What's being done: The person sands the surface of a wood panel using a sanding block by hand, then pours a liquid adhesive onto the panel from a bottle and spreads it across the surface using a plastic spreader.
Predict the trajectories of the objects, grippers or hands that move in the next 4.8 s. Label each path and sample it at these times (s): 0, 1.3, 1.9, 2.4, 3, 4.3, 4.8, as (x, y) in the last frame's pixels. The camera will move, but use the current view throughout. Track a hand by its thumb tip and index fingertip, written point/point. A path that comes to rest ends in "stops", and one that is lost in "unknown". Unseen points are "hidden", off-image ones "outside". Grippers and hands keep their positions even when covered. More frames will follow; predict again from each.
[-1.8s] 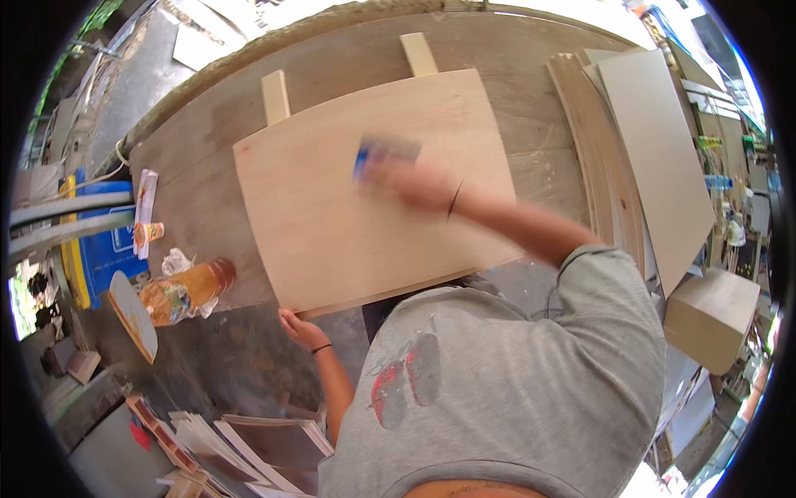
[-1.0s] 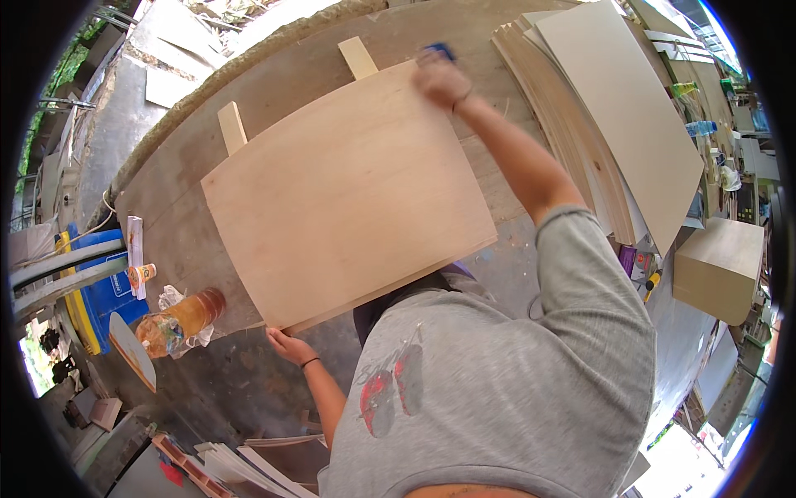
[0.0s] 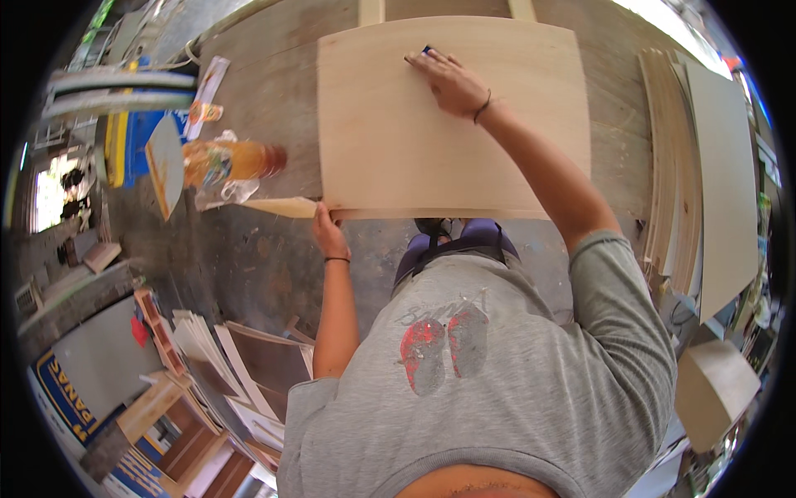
blue sanding block: (428, 57) (613, 181) (584, 135) (585, 105) (393, 78) (290, 119) (297, 49)
left hand: (318, 203)/(330, 196) (325, 191)/(321, 180) (322, 175)/(302, 173) (330, 167)/(313, 177) (307, 182)/(310, 174) (359, 198)/(347, 198) (359, 198)/(346, 197)
right hand: (426, 83)/(419, 56) (593, 184)/(606, 175) (557, 145)/(574, 127) (564, 131)/(575, 104) (406, 112)/(386, 90) (325, 86)/(320, 91) (352, 54)/(330, 64)

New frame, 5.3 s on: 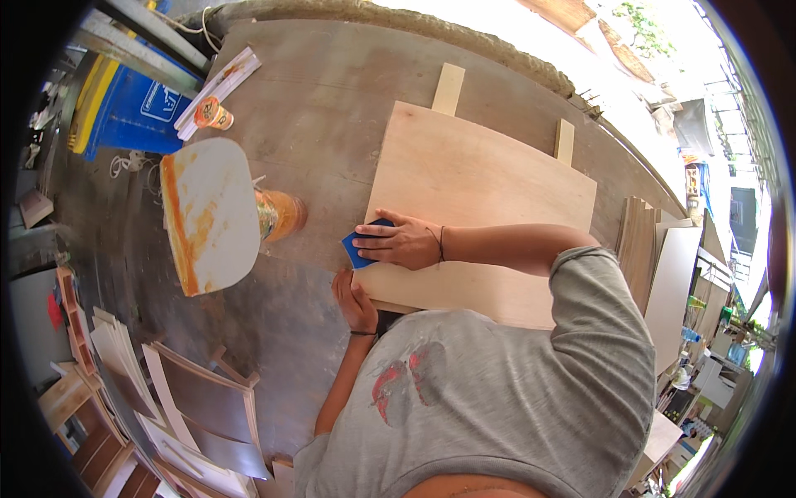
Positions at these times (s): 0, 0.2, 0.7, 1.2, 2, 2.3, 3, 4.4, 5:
blue sanding block: (368, 244) (460, 75) (554, 153) (605, 214) (609, 231) stops
plastic bottle of orange glue: (274, 214) (274, 214) (274, 214) (274, 214) (262, 202) (431, 195) (355, 254) (456, 223) (380, 203)
white plastic spreader: (210, 215) (210, 215) (210, 215) (210, 215) (211, 139) (536, 186) (616, 251) (612, 277) (561, 260)
left hand: (359, 283)/(351, 271) (357, 281)/(352, 267) (335, 274)/(336, 265) (268, 236)/(209, 241) (292, 189)/(218, 173) (418, 226)/(415, 159) (353, 279)/(352, 217) (419, 262)/(431, 188) (391, 239)/(343, 180)
right hand: (397, 185)/(374, 188) (445, 92)/(439, 70) (538, 144)/(544, 125) (594, 197)/(598, 186) (600, 218)/(617, 214) (559, 235)/(519, 241) (607, 269)/(606, 251) (604, 285)/(612, 265) (558, 252)/(554, 230)

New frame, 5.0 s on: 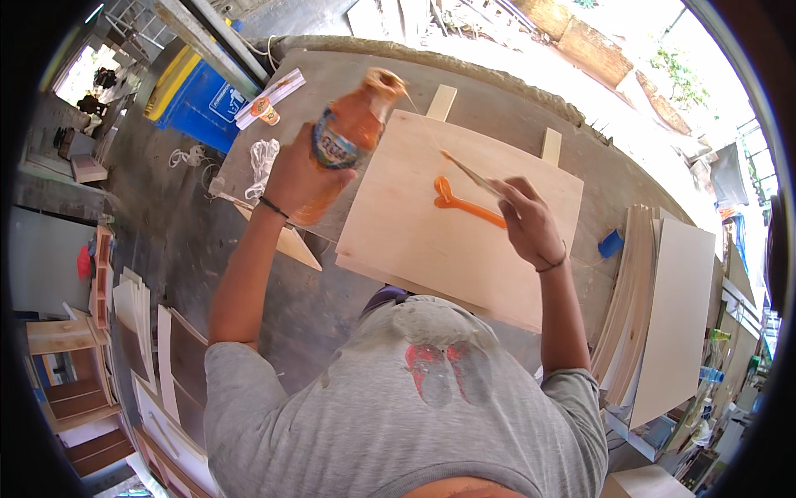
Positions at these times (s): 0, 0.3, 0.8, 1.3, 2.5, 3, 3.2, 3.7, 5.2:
plastic bottle of orange glue: (341, 141) (285, 152) (275, 176) (272, 182) stops
white plastic spreader: (478, 178) (521, 215) (500, 200) (470, 205) (419, 155) (435, 161) (432, 191) (386, 111) (449, 184)
left hand: (351, 174)/(323, 130) (307, 168)/(269, 145) (300, 185)/(255, 175) (324, 226)/(282, 220) (373, 262)/(346, 247) stops
right hand: (507, 205)/(496, 180) (544, 225)/(546, 197) (533, 207)/(524, 199) (499, 198)/(486, 194) (431, 143)/(417, 131) (462, 167)/(438, 138) (456, 193)/(442, 181) (393, 105)/(390, 90) (469, 182)/(469, 165)

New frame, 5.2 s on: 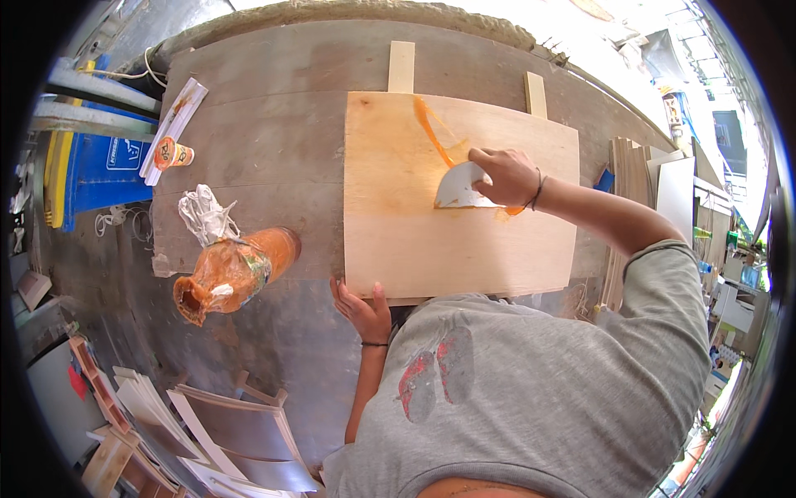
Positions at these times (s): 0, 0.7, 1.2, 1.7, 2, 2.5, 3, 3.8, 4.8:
white plastic spreader: (466, 188) (468, 129) (503, 147) (528, 165) (548, 107) (586, 117) (575, 157) (602, 190) (566, 186)
left hand: (379, 286)/(342, 279) (372, 284)/(334, 277) (364, 284)/(328, 276) (356, 284)/(324, 277) (350, 283)/(319, 278) (346, 282)/(316, 279) (348, 279)/(318, 277) (350, 274)/(315, 271) (361, 278)/(328, 270)
right hand: (473, 166)/(467, 145) (477, 118)/(478, 95) (516, 136)/(515, 113) (539, 152)/(541, 134) (551, 111)/(562, 93) (588, 115)/(601, 107) (582, 156)/(595, 149) (614, 192)/(626, 166) (567, 210)/(569, 184)

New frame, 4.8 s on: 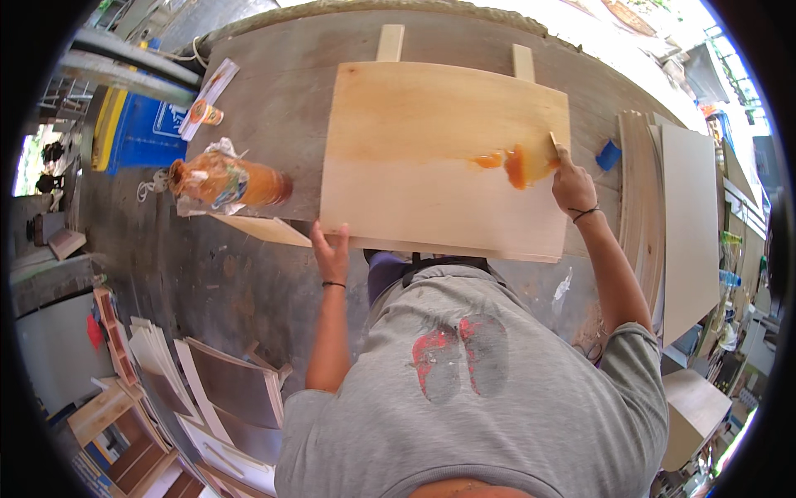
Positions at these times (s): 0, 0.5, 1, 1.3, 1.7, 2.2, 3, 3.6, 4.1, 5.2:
plastic bottle of orange glue: (231, 182) (231, 182) (214, 166) (214, 155) (217, 160) stops
white plastic spreader: (555, 146) (409, 118) (305, 153) (378, 156) (310, 205) (402, 127) (378, 195) (385, 262) (424, 262) (564, 275)
left hand: (346, 227)/(320, 219) (326, 240)/(295, 224) (230, 172)/(207, 157) (232, 156)/(203, 146) (231, 176)/(198, 169) (330, 316)/(326, 315) (328, 312)/(328, 319) (345, 311)/(348, 314) (399, 315)/(397, 318) (400, 301)/(403, 305)
right hand: (558, 170)/(559, 144) (408, 143)/(413, 129) (312, 161)/(311, 144) (389, 180)/(384, 160) (352, 231)/(331, 208) (422, 157)/(404, 134) (404, 220)/(386, 199) (424, 265)/(400, 252) (460, 265)/(436, 257) (591, 268)/(564, 265)

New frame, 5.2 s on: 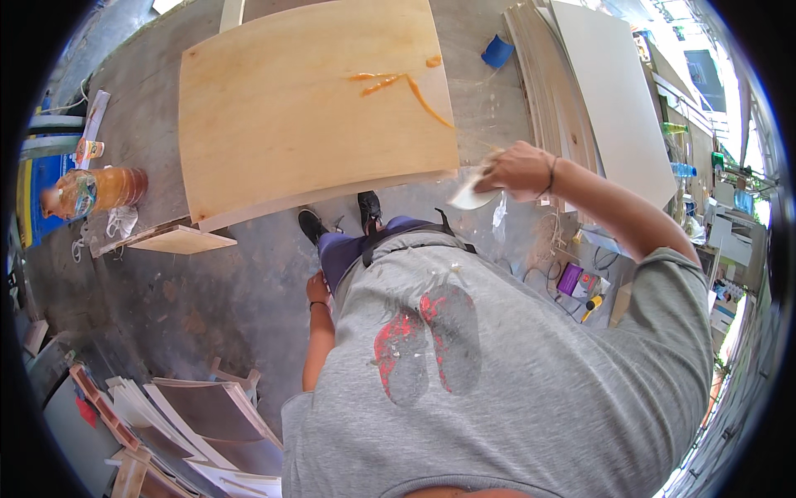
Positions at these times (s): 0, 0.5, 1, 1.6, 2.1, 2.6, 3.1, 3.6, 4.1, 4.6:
white plastic spreader: (473, 190) (372, 84) (404, 94) (389, 107) (366, 25) (412, 70) (392, 117) (454, 191) (385, 179) (414, 145)
left hand: (320, 270)/(325, 273) (321, 281)/(329, 283) (336, 292)/(337, 290) (326, 273)/(327, 277) (332, 286)/(335, 287) (333, 288)/(335, 286) (314, 279)/(318, 280) (300, 282)/(301, 278) (279, 289)/(283, 288) (278, 293)/(281, 294)
right hand: (505, 174)/(469, 179) (406, 76)/(375, 90) (444, 79)/(410, 91) (439, 108)/(399, 106) (392, 42)/(370, 37) (442, 69)/(410, 68) (430, 125)/(394, 128) (496, 194)/(461, 184) (421, 180)/(385, 165) (448, 157)/(415, 140)

